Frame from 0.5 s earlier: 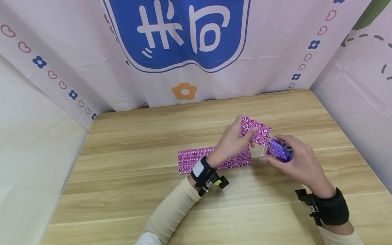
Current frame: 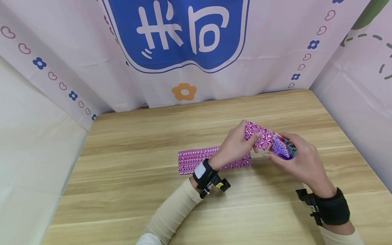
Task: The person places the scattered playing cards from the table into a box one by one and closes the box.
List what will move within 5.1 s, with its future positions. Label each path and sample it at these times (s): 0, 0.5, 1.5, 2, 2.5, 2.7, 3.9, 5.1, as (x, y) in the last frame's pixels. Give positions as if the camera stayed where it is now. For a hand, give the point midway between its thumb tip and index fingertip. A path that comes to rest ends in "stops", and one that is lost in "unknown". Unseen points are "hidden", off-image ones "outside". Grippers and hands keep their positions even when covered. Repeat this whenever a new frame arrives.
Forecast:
magenta patterned playing card: (259, 135) (261, 139) (269, 145) hidden hidden hidden hidden hidden
magenta patterned playing card: (243, 158) (243, 158) (243, 158) (243, 158) (243, 158) (243, 154) (253, 135) (264, 144)
left hand: (253, 130) (254, 133) (256, 143) (257, 146) (246, 143) (243, 151) (247, 128) (254, 138)
right hand: (269, 146) (266, 148) (266, 149) (263, 149) (263, 149) (263, 150) (262, 150) (265, 149)

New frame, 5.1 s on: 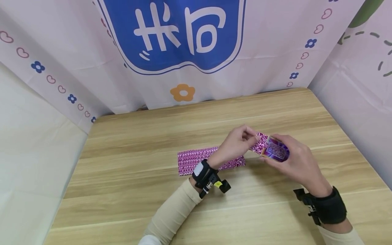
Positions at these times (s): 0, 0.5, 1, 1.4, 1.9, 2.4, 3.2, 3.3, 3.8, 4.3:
magenta patterned playing card: (237, 159) (237, 159) (237, 159) (237, 159) (236, 155) (240, 154) (254, 136) (256, 138) (256, 138) (255, 141)
left hand: (252, 137) (257, 145) (256, 148) (245, 141) (235, 154) (240, 150) (249, 130) (250, 131) (249, 131) (250, 138)

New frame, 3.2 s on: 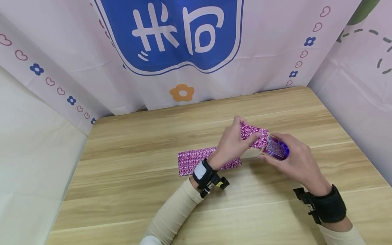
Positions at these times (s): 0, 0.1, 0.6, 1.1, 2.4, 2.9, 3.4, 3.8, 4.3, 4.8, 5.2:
magenta patterned playing card: (254, 135) (256, 137) (256, 137) (254, 140) (263, 145) hidden hidden hidden hidden hidden hidden
magenta patterned playing card: (233, 161) (233, 161) (233, 161) (233, 161) (233, 161) (233, 161) (233, 161) (233, 156) (240, 150) (251, 133) (252, 133)
left hand: (249, 130) (250, 131) (248, 130) (250, 137) (253, 139) (253, 144) (245, 142) (230, 152) (239, 143) (245, 127) (246, 128)

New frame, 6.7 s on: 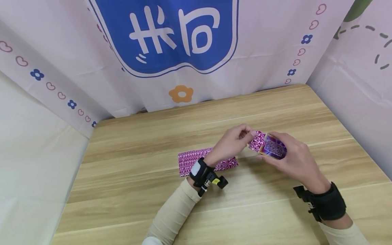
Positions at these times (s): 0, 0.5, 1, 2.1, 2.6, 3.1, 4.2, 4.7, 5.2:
magenta patterned playing card: (230, 161) (230, 161) (230, 161) (231, 152) (244, 137) (253, 132) (259, 140) (262, 142) hidden
left hand: (250, 136) (253, 143) (249, 143) (230, 151) (240, 134) (247, 127) (250, 136) (250, 138) (253, 144)

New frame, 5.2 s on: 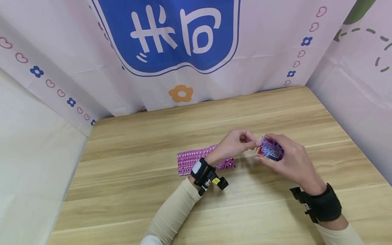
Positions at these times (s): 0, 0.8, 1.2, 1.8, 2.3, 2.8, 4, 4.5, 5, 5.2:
magenta patterned playing card: (227, 161) (228, 157) (238, 155) (247, 129) (251, 131) (253, 139) hidden hidden hidden hidden
magenta patterned playing card: hidden hidden hidden (224, 162) (224, 162) (224, 162) (224, 162) (224, 162) (227, 155) (229, 155)
left hand: (252, 145) (226, 155) (237, 153) (243, 127) (245, 125) (248, 137) (251, 145) (223, 149) (225, 153) (227, 150)

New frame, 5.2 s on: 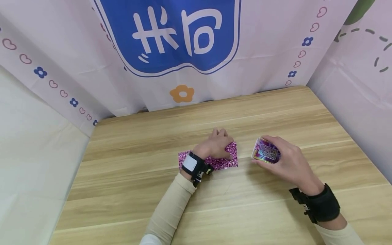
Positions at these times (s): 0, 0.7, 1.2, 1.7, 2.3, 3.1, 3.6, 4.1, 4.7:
shiny purple card box: (266, 150) (270, 147) (273, 145) (273, 146) (274, 146) (272, 148) (271, 148) (269, 150) (268, 150)
magenta patterned playing card: (230, 154) (251, 127) (254, 129) (256, 136) (259, 138) hidden hidden hidden hidden
magenta patterned playing card: hidden (223, 163) (223, 163) (223, 163) (223, 163) (223, 163) (223, 163) (224, 155) (242, 142)
left hand: (228, 150) (245, 125) (247, 127) (250, 135) (247, 131) (253, 143) (241, 140) (222, 154) (239, 139)
right hand: (253, 150) (258, 146) (261, 144) (259, 144) (260, 145) (257, 145) (256, 147) (254, 148) (253, 148)

